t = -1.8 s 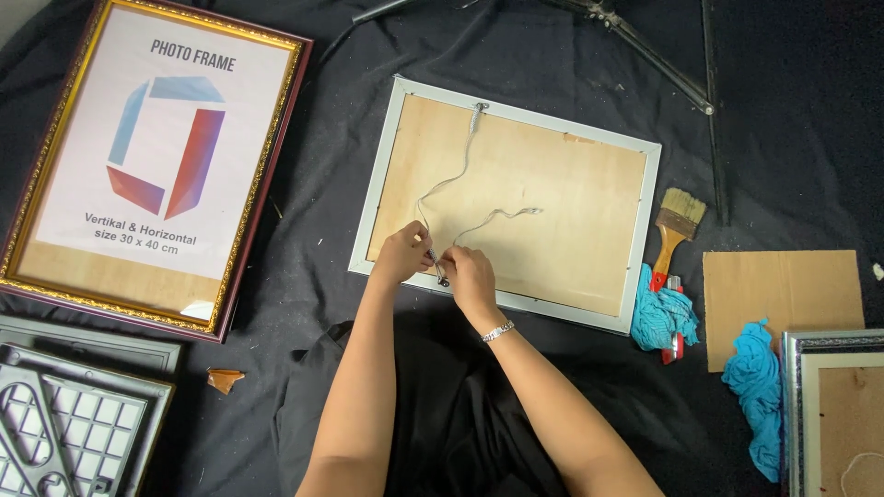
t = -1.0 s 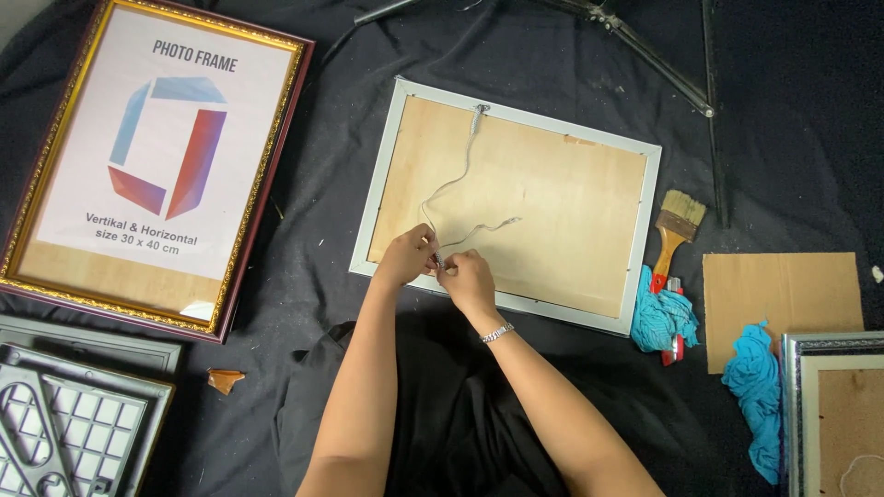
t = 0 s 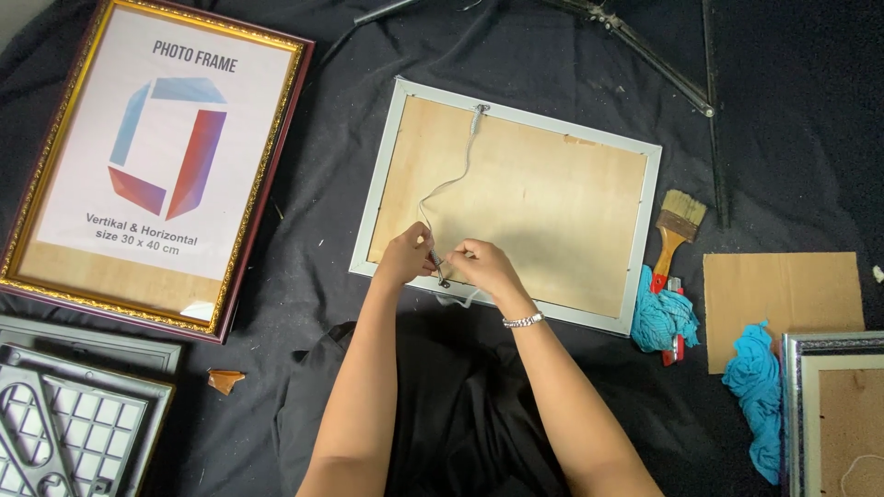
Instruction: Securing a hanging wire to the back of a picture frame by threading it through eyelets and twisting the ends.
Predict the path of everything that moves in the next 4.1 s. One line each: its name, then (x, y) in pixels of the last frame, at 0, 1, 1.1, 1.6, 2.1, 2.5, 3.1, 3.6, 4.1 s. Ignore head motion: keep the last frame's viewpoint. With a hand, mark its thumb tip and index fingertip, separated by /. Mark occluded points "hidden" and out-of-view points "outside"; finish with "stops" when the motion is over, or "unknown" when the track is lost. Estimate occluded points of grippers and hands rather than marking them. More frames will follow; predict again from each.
right hand: (452, 255)/(452, 264) (446, 266)/(446, 263) (445, 266)/(445, 263) (436, 267)/(438, 267) (437, 274)/(443, 272) (443, 272)/(447, 273) (442, 269)/(444, 278) (480, 250)/(485, 258) (437, 274)/(441, 267)

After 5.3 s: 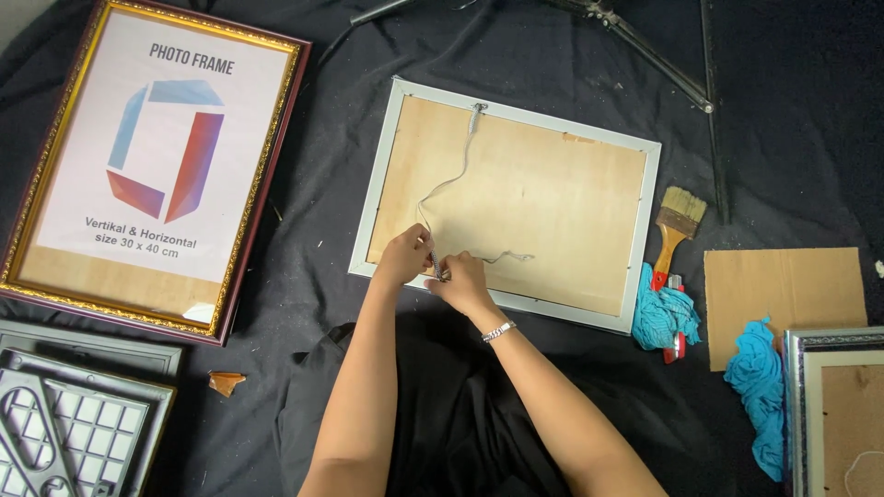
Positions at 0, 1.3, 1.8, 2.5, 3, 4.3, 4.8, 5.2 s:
right hand: (430, 283)/(440, 273) (440, 262)/(449, 275) (458, 255)/(457, 243) (443, 270)/(448, 261) (438, 268)/(439, 267) (437, 274)/(452, 288) (484, 253)/(485, 259) (443, 271)/(446, 267)

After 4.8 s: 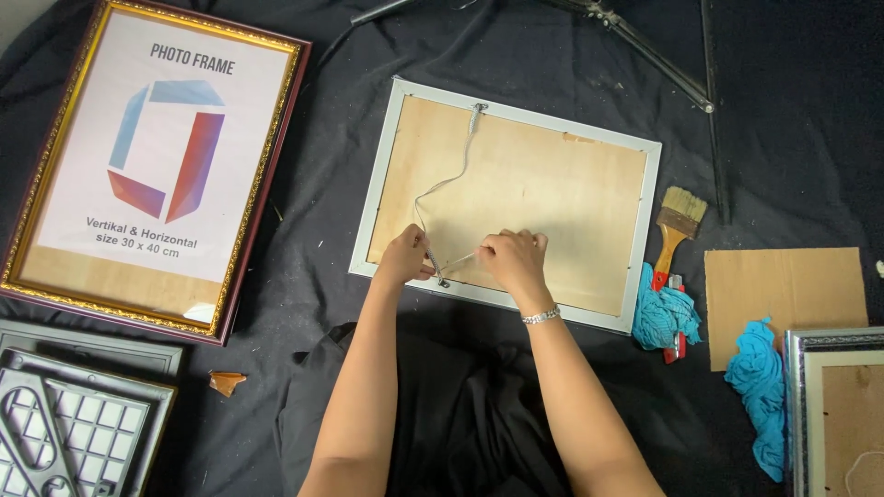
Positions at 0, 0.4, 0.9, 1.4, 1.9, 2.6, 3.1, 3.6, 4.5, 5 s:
right hand: (484, 253)/(486, 260) (443, 272)/(446, 267) (443, 271)/(449, 266) (440, 270)/(442, 266) (443, 266)/(439, 267) (443, 280)/(449, 280) (443, 272)/(448, 285) (452, 261)/(457, 278) (445, 274)/(447, 267) (440, 272)/(445, 270)

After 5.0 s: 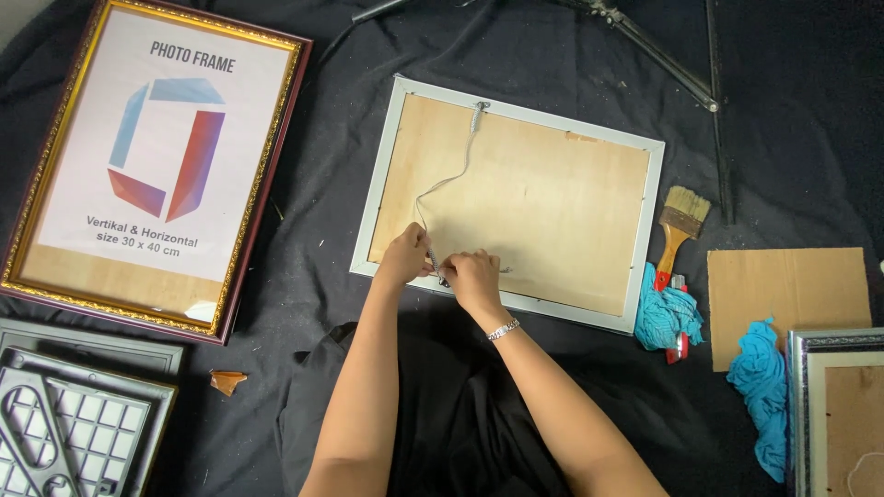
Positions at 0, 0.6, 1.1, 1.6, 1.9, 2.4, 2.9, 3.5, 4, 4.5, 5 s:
left hand: (424, 241)/(428, 243) (429, 244)/(432, 245) (426, 241)/(429, 243) (426, 242)/(427, 244) (425, 240)/(427, 243) (430, 243)/(429, 247) (429, 241)/(429, 247) (427, 236)/(432, 242) (438, 258)/(435, 254) (433, 253)/(429, 248) (442, 245)/(429, 243)
right hand: (441, 271)/(446, 269) (432, 285)/(445, 277) (445, 281)/(450, 280) (444, 274)/(447, 278) (440, 282)/(450, 277) (439, 277)/(455, 291) (431, 274)/(443, 264) stops

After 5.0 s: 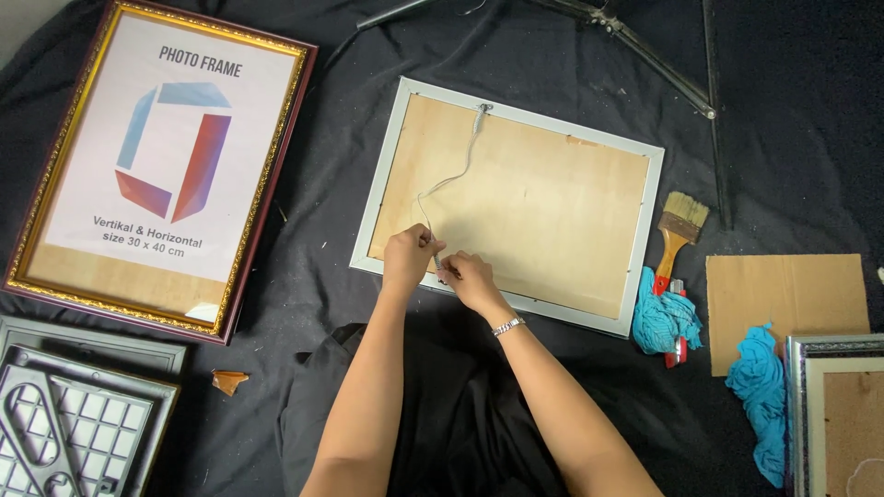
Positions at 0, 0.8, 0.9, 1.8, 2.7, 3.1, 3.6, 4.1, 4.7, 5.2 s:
left hand: (443, 247)/(429, 245) (440, 261)/(429, 257) (440, 259)/(431, 255) (419, 251)/(429, 249) (436, 250)/(434, 250) stops
right hand: (437, 271)/(443, 271) (437, 272)/(443, 272) (437, 272)/(444, 273) (437, 265)/(441, 263) (449, 263)/(456, 260) (447, 264)/(443, 266) (442, 271)/(453, 275) (445, 267)/(450, 280) (438, 256)/(447, 258) (444, 259)/(446, 251)

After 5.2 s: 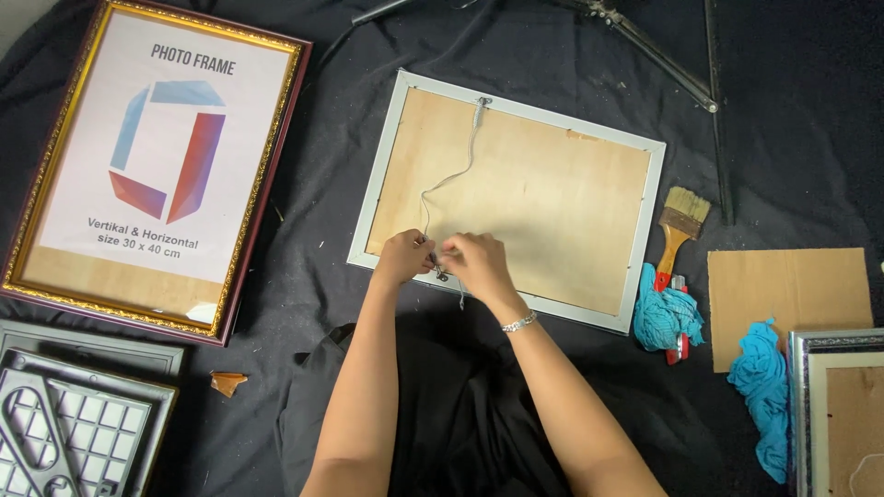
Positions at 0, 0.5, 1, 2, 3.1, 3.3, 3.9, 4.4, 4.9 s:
right hand: (442, 258)/(444, 250) (445, 264)/(446, 260) (440, 262)/(442, 263) (446, 275)/(451, 277) (449, 265)/(446, 263) (447, 264)/(448, 262) (444, 268)/(442, 267) (437, 274)/(446, 273) (440, 274)/(447, 276)

